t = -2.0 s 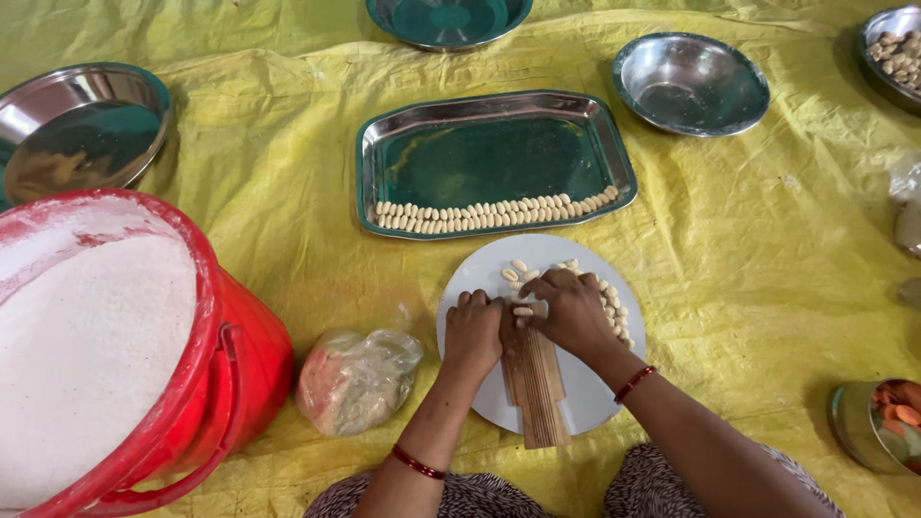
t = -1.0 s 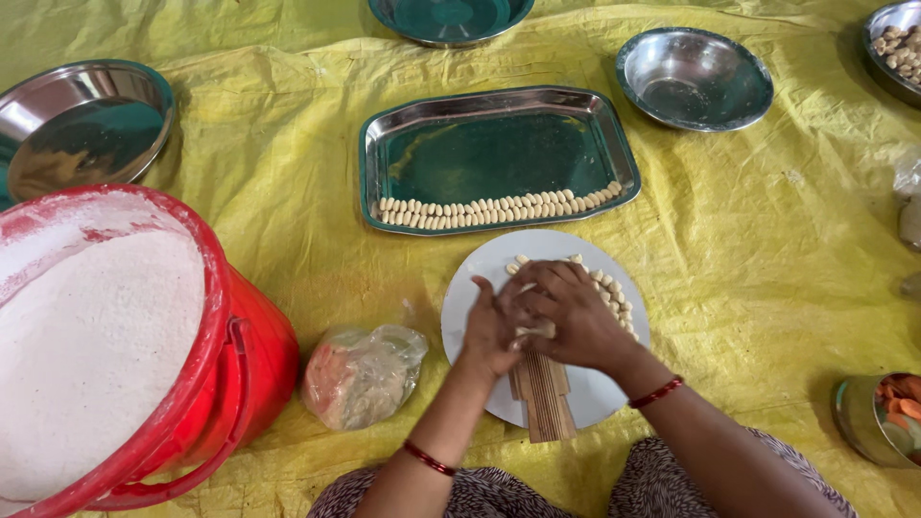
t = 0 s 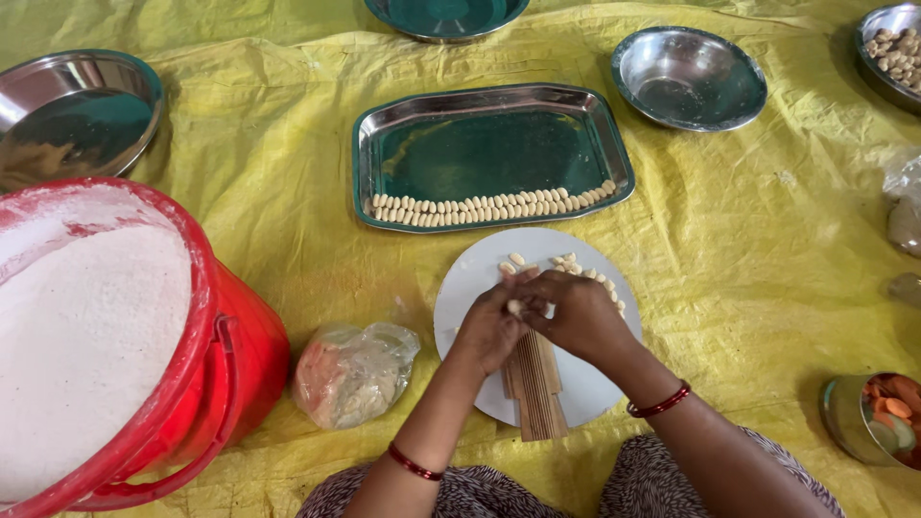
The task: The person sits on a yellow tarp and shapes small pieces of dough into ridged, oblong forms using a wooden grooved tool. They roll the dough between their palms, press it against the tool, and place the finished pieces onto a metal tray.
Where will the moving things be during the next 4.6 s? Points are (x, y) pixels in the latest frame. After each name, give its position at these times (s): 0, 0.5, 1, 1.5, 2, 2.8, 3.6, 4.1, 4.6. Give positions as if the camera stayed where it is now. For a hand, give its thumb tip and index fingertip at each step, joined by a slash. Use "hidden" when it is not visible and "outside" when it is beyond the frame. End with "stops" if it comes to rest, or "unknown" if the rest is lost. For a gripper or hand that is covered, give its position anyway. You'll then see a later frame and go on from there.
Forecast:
small pale dough piece: (515, 307) (533, 297) (535, 302) (537, 310) (520, 326) (514, 311) hidden hidden hidden
left hand: (500, 268)/(534, 270) (523, 298)/(523, 277) (524, 302)/(522, 278) (533, 315)/(533, 324) (529, 311)/(529, 328) (518, 288)/(533, 263) (483, 283)/(499, 250) (463, 286)/(515, 256) (463, 289)/(540, 265)
right hand: (522, 319)/(519, 299) (540, 308)/(538, 289) (542, 313)/(533, 295) (546, 317)/(537, 302) (544, 322)/(544, 319) (531, 285)/(513, 244) (456, 361)/(463, 276) (469, 347)/(462, 276) (458, 370)/(452, 276)

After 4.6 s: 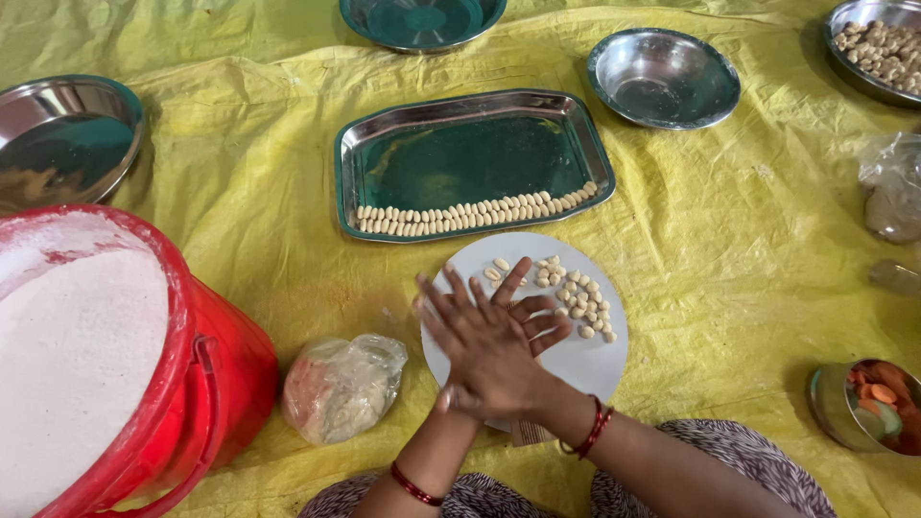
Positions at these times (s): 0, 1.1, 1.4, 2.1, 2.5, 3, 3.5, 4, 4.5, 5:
small pale dough piece: hidden (503, 320) (505, 326) (509, 339) (506, 321) (570, 211) (554, 196) (550, 193) stops
ridged oblong dough piece: (501, 263) (501, 263) (501, 263) (501, 263) (501, 263) (501, 263) (501, 263) (501, 263) (502, 259) (560, 189)
left hand: (440, 303)/(514, 275) (477, 285)/(485, 280) (479, 344)/(478, 306) (490, 359)/(479, 321) (492, 358)/(482, 320) (476, 289)/(476, 276) (471, 283)/(471, 272) stops
right hand: (435, 385)/(424, 292) (502, 331)/(499, 316) (517, 356)/(514, 345) (508, 337)/(510, 305) (507, 329)/(512, 311) (572, 218)/(574, 211) (555, 192)/(557, 187) (536, 200)/(536, 197) (507, 266)/(507, 256) (562, 189)/(566, 184)

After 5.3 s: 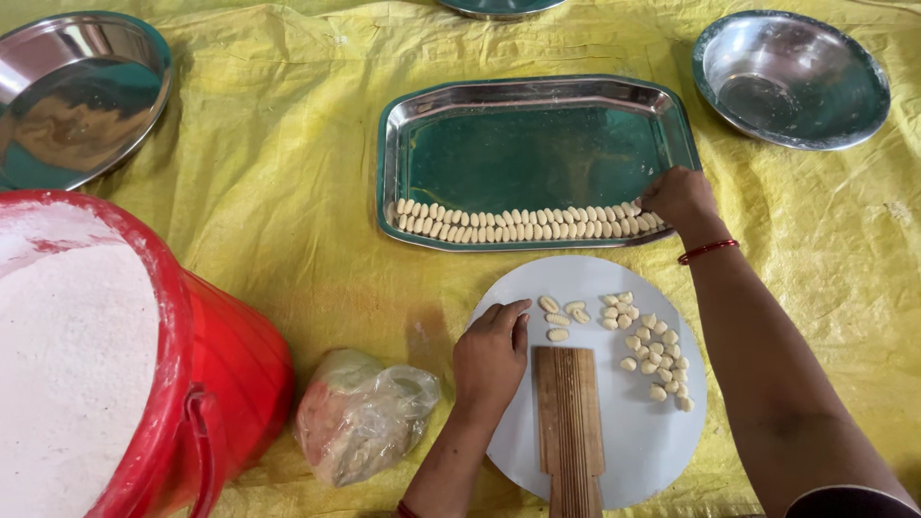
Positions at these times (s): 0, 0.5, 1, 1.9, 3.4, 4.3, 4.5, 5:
ridged oblong dough piece: (548, 304) (548, 304) (560, 288) (644, 204) hidden (644, 201) stops
ridged oblong dough piece: (574, 307) (574, 307) (574, 307) (574, 307) (574, 307) (590, 290) (659, 194) (656, 194)
right hand: (639, 206)/(646, 198) (588, 249)/(587, 239) (567, 275)/(564, 269) (646, 200)/(644, 193) (635, 200)/(630, 202) (600, 289)/(595, 280) (660, 194)/(661, 189) (662, 183)/(657, 184)

